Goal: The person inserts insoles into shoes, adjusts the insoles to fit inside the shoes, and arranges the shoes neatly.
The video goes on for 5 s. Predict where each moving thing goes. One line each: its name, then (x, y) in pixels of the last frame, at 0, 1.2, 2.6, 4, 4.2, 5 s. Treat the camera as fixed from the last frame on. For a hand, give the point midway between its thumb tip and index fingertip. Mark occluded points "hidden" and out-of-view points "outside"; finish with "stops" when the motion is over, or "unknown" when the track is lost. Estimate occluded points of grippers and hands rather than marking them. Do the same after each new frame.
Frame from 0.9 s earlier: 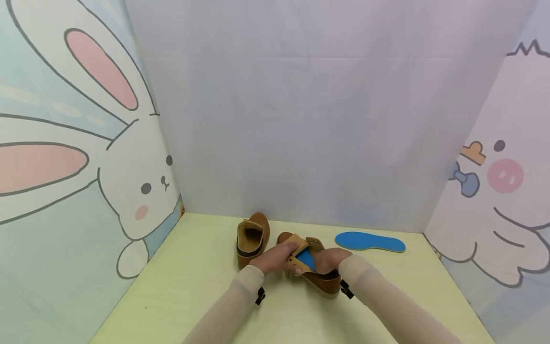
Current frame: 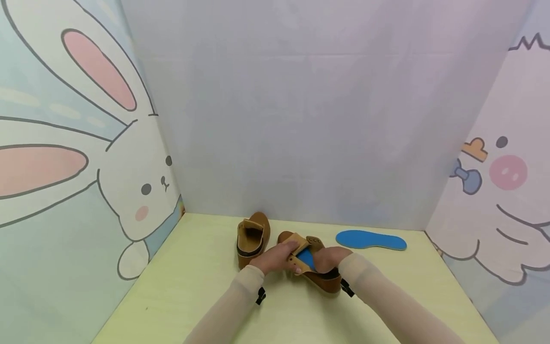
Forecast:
blue insole: (307, 258) hidden (317, 264) stops

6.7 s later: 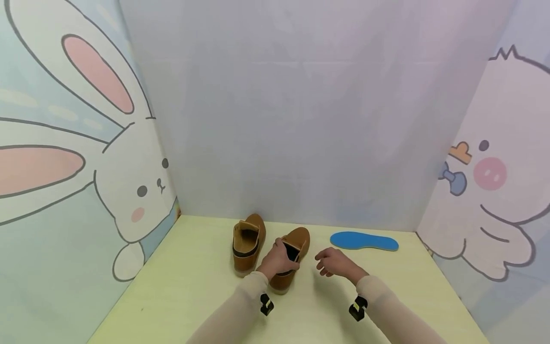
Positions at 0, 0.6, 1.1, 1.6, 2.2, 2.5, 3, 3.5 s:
brown leather shoe: (291, 257) (291, 256) (294, 257) (294, 255) (293, 254) (295, 243) (281, 216) (253, 200)
left hand: (290, 257) (289, 258) (288, 259) (287, 262) (285, 263) (286, 254) (272, 229) (243, 216)
right hand: (319, 265) (323, 266) (328, 266) (329, 266) (331, 266) stops

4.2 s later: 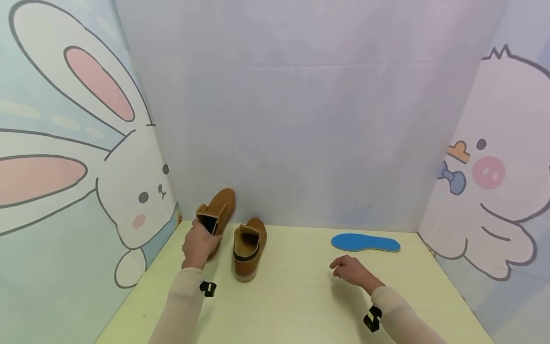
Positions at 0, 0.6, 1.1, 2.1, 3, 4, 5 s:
brown leather shoe: hidden (214, 236) (217, 243) (219, 243) (220, 244) (217, 247) (217, 247)

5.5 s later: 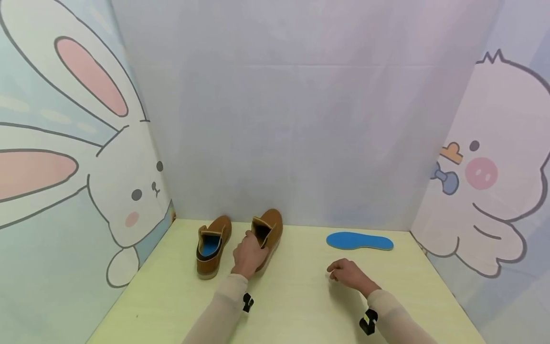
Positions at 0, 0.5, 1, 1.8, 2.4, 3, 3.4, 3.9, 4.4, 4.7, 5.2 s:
brown leather shoe: (264, 240) (291, 246) (292, 253) (288, 257) (295, 257) (298, 256) stops
left hand: (257, 245) (280, 252) (283, 259) (272, 260) (286, 263) (290, 266) (286, 261) (289, 255) (290, 256) (289, 257) (285, 266)
right hand: (332, 277) (333, 277) (329, 278) (302, 255) (300, 256) (306, 258) (311, 257) (315, 256) (313, 248) stops

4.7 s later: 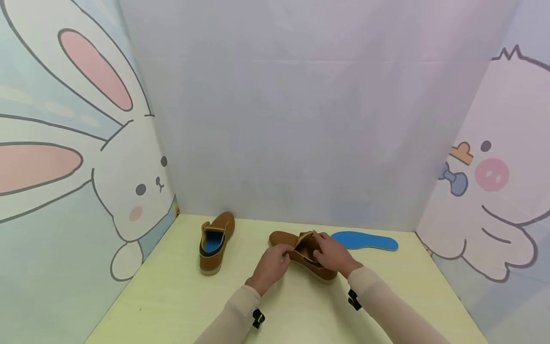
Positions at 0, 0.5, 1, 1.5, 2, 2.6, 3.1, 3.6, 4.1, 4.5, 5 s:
left hand: (292, 256) (288, 264) (290, 270) (290, 268) (300, 253) (294, 240) (283, 241) (284, 246) (282, 237) (291, 244) (296, 250)
right hand: (315, 245) (314, 243) (314, 246) (316, 256) stops

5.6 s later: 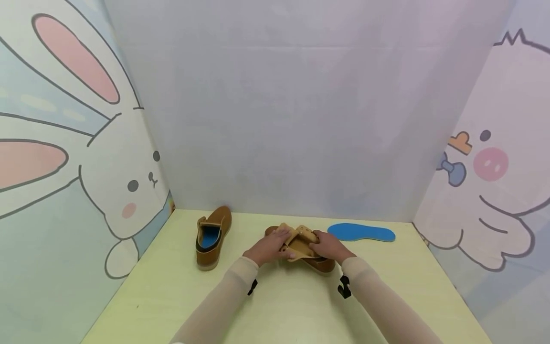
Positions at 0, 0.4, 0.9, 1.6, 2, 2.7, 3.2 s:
blue insole: (361, 232) (361, 232) (361, 232) (361, 232) (362, 240) (357, 251) (358, 253)
right hand: (313, 241) (314, 238) (320, 230) (359, 240) (358, 249) (356, 262) (360, 259)

